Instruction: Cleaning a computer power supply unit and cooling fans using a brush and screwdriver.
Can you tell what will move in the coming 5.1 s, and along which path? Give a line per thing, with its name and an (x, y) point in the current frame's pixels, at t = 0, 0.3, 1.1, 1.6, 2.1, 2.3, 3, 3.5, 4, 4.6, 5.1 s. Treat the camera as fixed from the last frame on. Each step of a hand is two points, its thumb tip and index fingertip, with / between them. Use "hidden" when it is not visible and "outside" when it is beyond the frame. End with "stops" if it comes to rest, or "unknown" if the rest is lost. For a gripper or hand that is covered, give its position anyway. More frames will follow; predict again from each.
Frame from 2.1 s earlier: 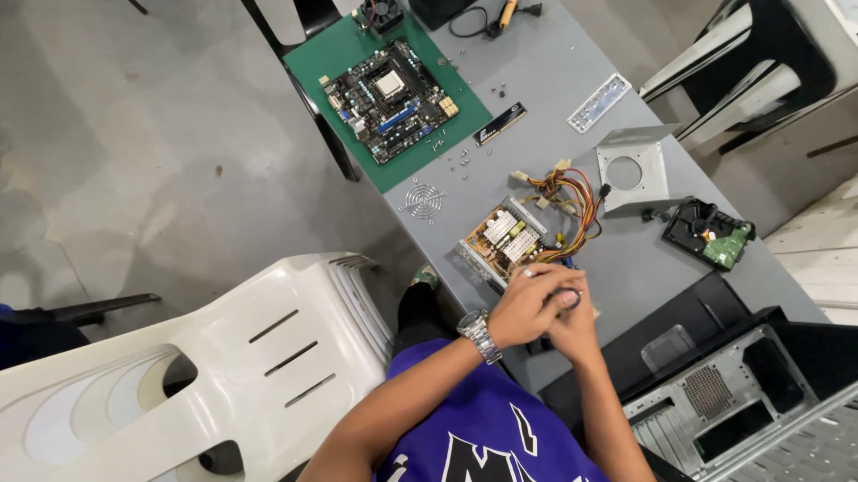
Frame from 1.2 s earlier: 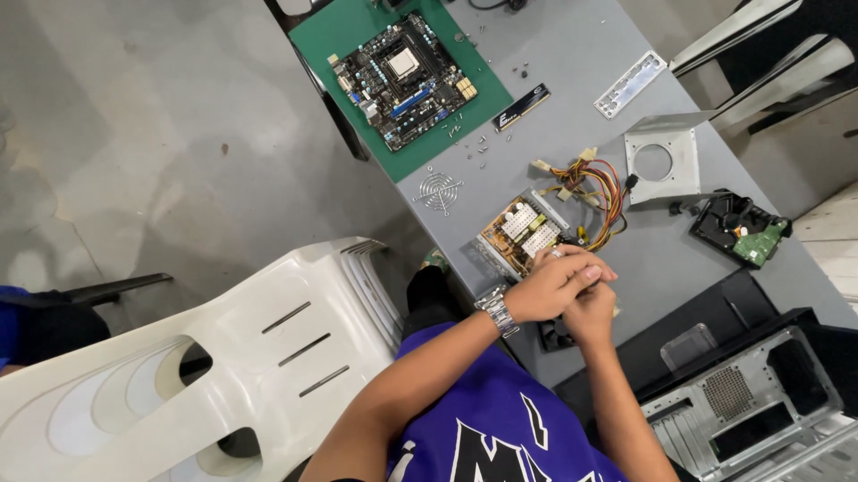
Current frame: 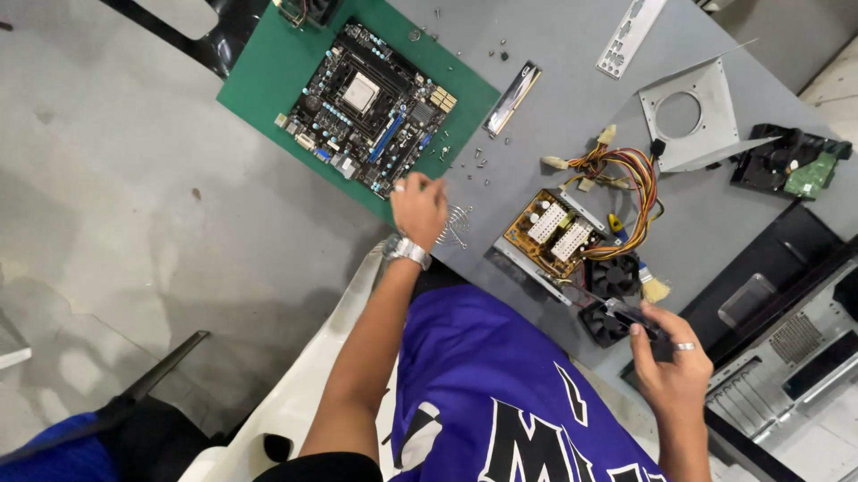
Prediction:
screwdriver with a clear dark handle: (619, 311) (621, 313) (616, 310) (626, 311) (626, 307) (651, 316) (621, 313) (625, 320) (640, 328) (661, 349) (730, 373)
small silver screw: hidden hidden (478, 169) (511, 237) (501, 237) (502, 237) (503, 248) (513, 250) (520, 259) (564, 284) (663, 289)
left hand: (445, 193)/(447, 184) (437, 143)/(442, 139) (484, 178)/(486, 170) (507, 237)/(512, 229) (494, 240)/(505, 231) (495, 240)/(504, 231) (496, 248)/(506, 242) (507, 250)/(515, 247) (517, 256)/(521, 256) (563, 289)/(568, 282) (629, 268)/(630, 228)
right hand: (639, 324)/(646, 313) (634, 326)/(645, 319) (617, 324)/(635, 326) (628, 328)/(653, 324) (630, 330)/(659, 322) (662, 344)/(697, 353) (671, 341)/(710, 350) (678, 347)/(709, 356) (690, 357)/(730, 366) (698, 372)/(746, 380) (755, 400)/(802, 428)

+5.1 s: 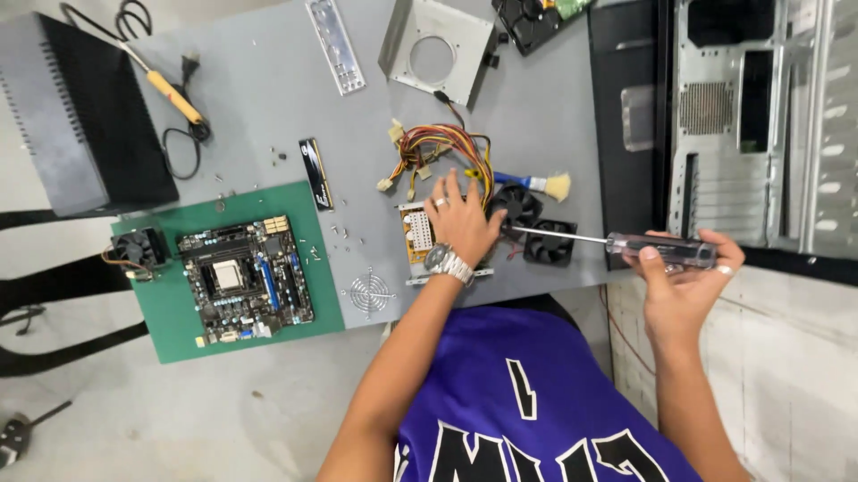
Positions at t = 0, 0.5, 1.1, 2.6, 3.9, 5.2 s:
screwdriver with a clear dark handle: (614, 242) (620, 205) (556, 182) (538, 185) (495, 193) hidden
small silver screw: (508, 228) (525, 200) (489, 191) (483, 194) hidden hidden
left hand: (503, 211)/(472, 184) (498, 189)/(489, 188) (481, 194)/(473, 183) (483, 186)/(477, 185) (477, 187)/(461, 175) (523, 183)/(513, 155)
right hand: (649, 248)/(702, 238) (641, 211)/(686, 195) (568, 188)/(593, 168) (552, 191)/(568, 171) (474, 195)/(507, 184) (483, 184)/(477, 171)

